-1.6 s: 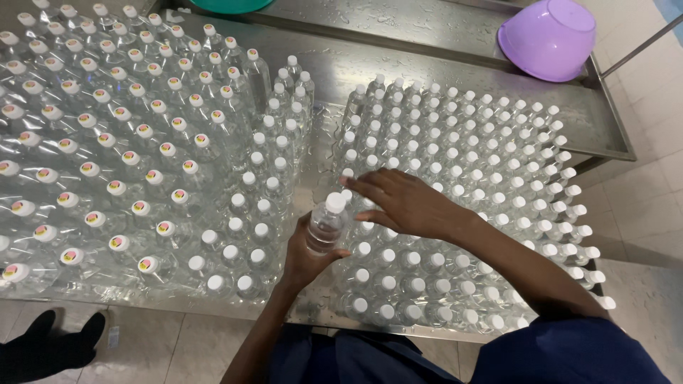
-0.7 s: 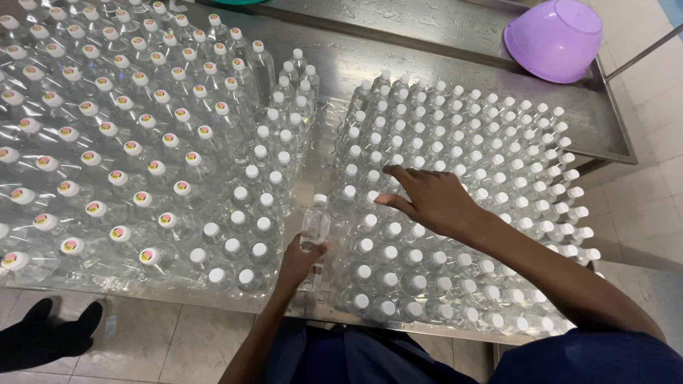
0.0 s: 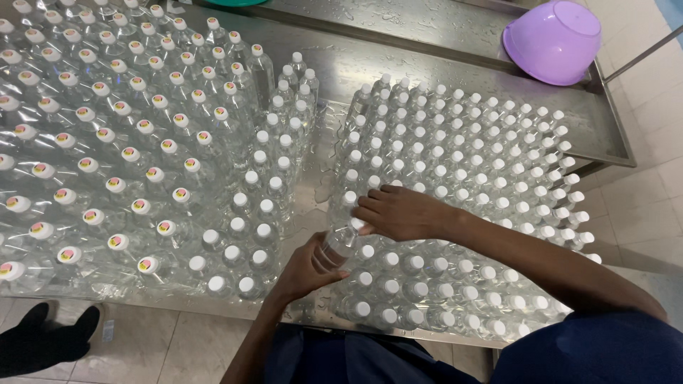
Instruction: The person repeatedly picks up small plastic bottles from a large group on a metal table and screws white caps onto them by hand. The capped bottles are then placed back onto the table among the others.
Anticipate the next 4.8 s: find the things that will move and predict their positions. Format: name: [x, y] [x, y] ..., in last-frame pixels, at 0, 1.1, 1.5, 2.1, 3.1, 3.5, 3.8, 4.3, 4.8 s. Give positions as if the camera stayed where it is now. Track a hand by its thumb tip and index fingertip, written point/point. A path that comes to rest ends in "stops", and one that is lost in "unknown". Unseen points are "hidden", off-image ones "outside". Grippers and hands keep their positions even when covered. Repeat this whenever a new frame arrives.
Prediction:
small clear bottle with white cap: [337, 246] [349, 264] [348, 221] [331, 61] [315, 71] stops
small clear bottle with white cap: [361, 102] [361, 102] [361, 102] hidden [355, 113] [322, 170] [328, 238] [346, 274] [357, 278]
left hand: [353, 275]/[335, 236] [355, 292]/[347, 255] [340, 249]/[334, 208] [290, 264]/[288, 242] [293, 256]/[289, 230] [332, 230]/[289, 187] [355, 267]/[329, 232] [360, 299]/[341, 258] [365, 313]/[352, 267]
right hand: [361, 231]/[357, 213] [373, 222]/[392, 237] [360, 185]/[388, 211] [333, 46]/[340, 45] [353, 97]/[359, 89] [332, 151]/[330, 141] [335, 233]/[320, 209] [368, 288]/[366, 254] [371, 268]/[386, 260]

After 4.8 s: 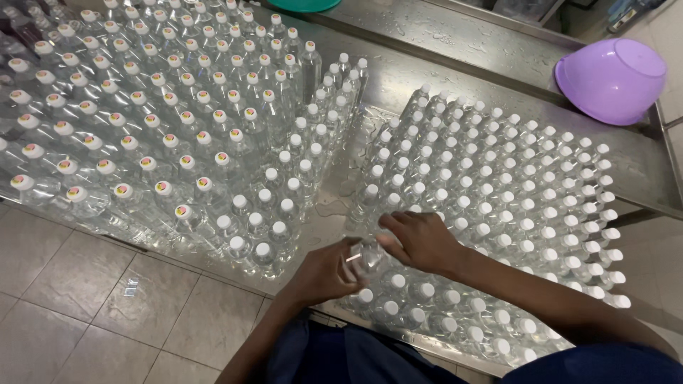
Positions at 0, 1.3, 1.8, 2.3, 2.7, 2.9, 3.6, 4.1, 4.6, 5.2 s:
small clear bottle with white cap: [366, 259] [360, 221] [372, 103] [370, 92] stops
small clear bottle with white cap: [418, 100] [418, 100] [415, 101] [412, 102] [410, 102] [398, 82] [351, 208] [349, 214] [343, 258] [357, 250]
left hand: [368, 287]/[364, 244] [354, 243]/[344, 204] [322, 233]/[299, 191] [311, 234]/[302, 201] [314, 235]/[308, 204] [320, 235]/[317, 204] [360, 234]/[351, 222] [360, 241]/[350, 227] [349, 290]/[344, 245] [355, 283]/[349, 239]
right hand: [380, 244]/[396, 242] [371, 193]/[387, 214] [373, 87]/[383, 87] [376, 74]/[386, 74] [420, 99]/[425, 95] [406, 88]/[412, 80] [381, 172]/[377, 158] [382, 200]/[377, 178] [366, 260]/[383, 251] [376, 232]/[402, 242]

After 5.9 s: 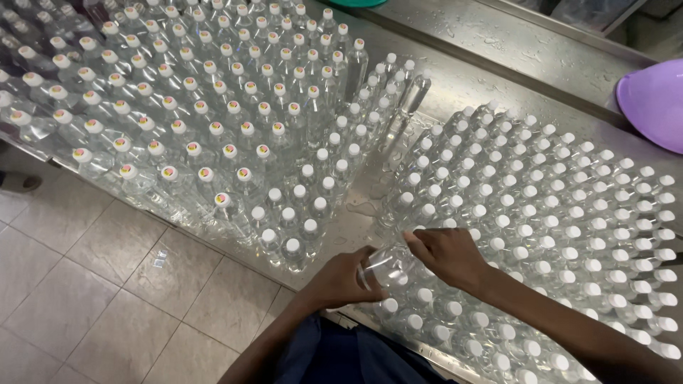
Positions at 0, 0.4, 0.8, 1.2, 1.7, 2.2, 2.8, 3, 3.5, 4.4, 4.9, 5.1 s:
small clear bottle with white cap: [386, 267] [387, 285] [386, 217] [409, 136] [417, 105] stops
small clear bottle with white cap: [429, 138] [429, 138] [429, 138] [426, 140] [422, 142] [419, 145] [385, 228] [380, 273] [394, 298] [351, 271] [343, 276] [347, 235]
left hand: [388, 300]/[385, 263] [385, 309]/[386, 274] [387, 240]/[370, 202] [372, 233]/[349, 187] [353, 235]/[346, 199] [366, 248]/[367, 212] [395, 263]/[371, 203] [393, 304]/[387, 258] [397, 325]/[395, 279] [344, 287]/[354, 250] [321, 288]/[342, 251] [351, 232]/[375, 212]
right hand: [410, 239]/[432, 258] [419, 251]/[438, 271] [399, 204]/[402, 201] [408, 118]/[419, 116] [421, 91]/[429, 90] [422, 130]/[428, 126] [389, 213]/[390, 206] [391, 273]/[399, 256] [408, 297]/[419, 277] [370, 243]/[387, 275] [354, 246]/[369, 276] [386, 235]/[396, 248]

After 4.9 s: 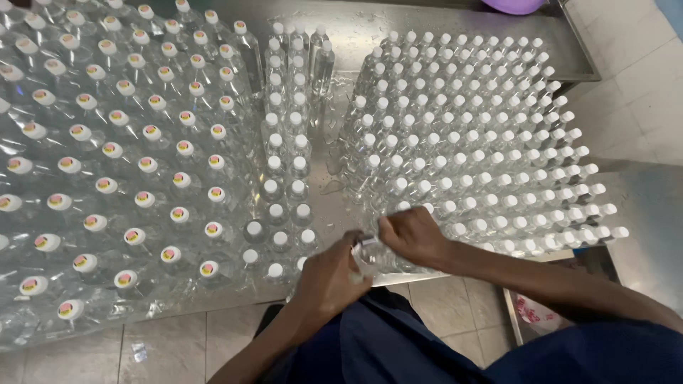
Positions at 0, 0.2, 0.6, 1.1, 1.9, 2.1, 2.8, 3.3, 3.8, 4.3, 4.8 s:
small clear bottle with white cap: [369, 255] [347, 218] [369, 148] [317, 87] [320, 80] stops
small clear bottle with white cap: [354, 113] [354, 113] [354, 113] [341, 108] [329, 103] [336, 97] [332, 154] [361, 264] [365, 249] [392, 247] [405, 275]
left hand: [369, 279]/[362, 236] [354, 214]/[369, 185] [397, 170]/[349, 116] [336, 227]/[293, 202] [315, 236]/[287, 215] [315, 237]/[289, 215] [344, 243]/[317, 207] [384, 259]/[372, 242] [392, 246]/[375, 234] [424, 275]/[395, 235] [436, 301]/[407, 257]
right hand: [375, 226]/[398, 243] [388, 200]/[403, 205] [373, 124]/[373, 120] [312, 70]/[315, 61] [319, 91]/[320, 78] [334, 76]/[340, 81] [341, 135]/[337, 126] [394, 195]/[385, 187] [422, 217]/[414, 211] [421, 239]/[412, 219] [431, 274]/[428, 249]

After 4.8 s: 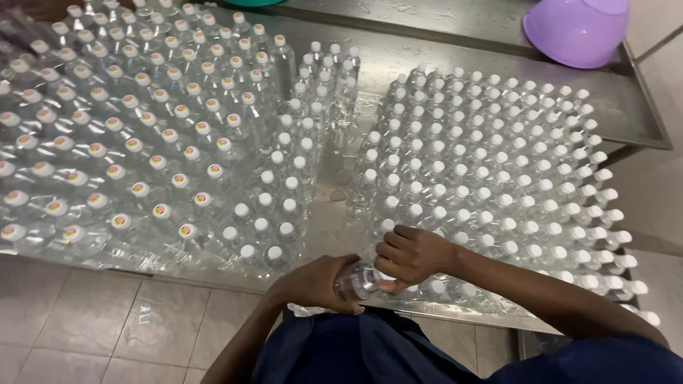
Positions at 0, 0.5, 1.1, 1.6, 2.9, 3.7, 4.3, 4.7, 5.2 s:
small clear bottle with white cap: [359, 282] [347, 292] [361, 249] [347, 207] [337, 110] stops
small clear bottle with white cap: [396, 90] [396, 90] [396, 90] [396, 90] [396, 90] [387, 95] [362, 180] [366, 226] [370, 254]
left hand: [369, 307]/[364, 264] [352, 320]/[358, 288] [369, 278]/[351, 241] [362, 217]/[330, 191] [298, 245]/[296, 218] [311, 261]/[313, 238] [384, 221]/[348, 169] [382, 258]/[368, 225] [373, 285]/[366, 246]
right hand: [375, 282]/[382, 260] [374, 278]/[386, 260] [367, 230]/[376, 228] [344, 194]/[349, 187] [359, 92]/[352, 109] [389, 81]/[396, 73] [374, 156]/[365, 145] [385, 201]/[386, 191] [387, 254]/[401, 232]

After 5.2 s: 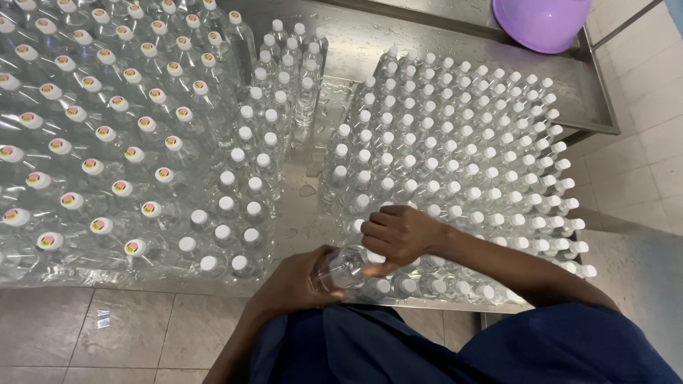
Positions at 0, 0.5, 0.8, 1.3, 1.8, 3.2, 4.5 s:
small clear bottle with white cap: [344, 269] [339, 289] [340, 249] [329, 239] [305, 167] [308, 125] [308, 125]
small clear bottle with white cap: [338, 140] [338, 140] [338, 140] [338, 140] hidden [321, 225] [351, 260]
left hand: [347, 298]/[340, 255] [338, 319]/[347, 276] [341, 276]/[331, 241] [327, 260]/[320, 224] [325, 224]/[278, 176] [338, 247]/[314, 210] [342, 292]/[345, 248]
right hand: [361, 269]/[375, 244] [365, 283]/[372, 260] [357, 215]/[375, 231] [348, 209]/[364, 224] [301, 145]/[308, 141] [333, 219]/[324, 198] [364, 237]/[381, 254]

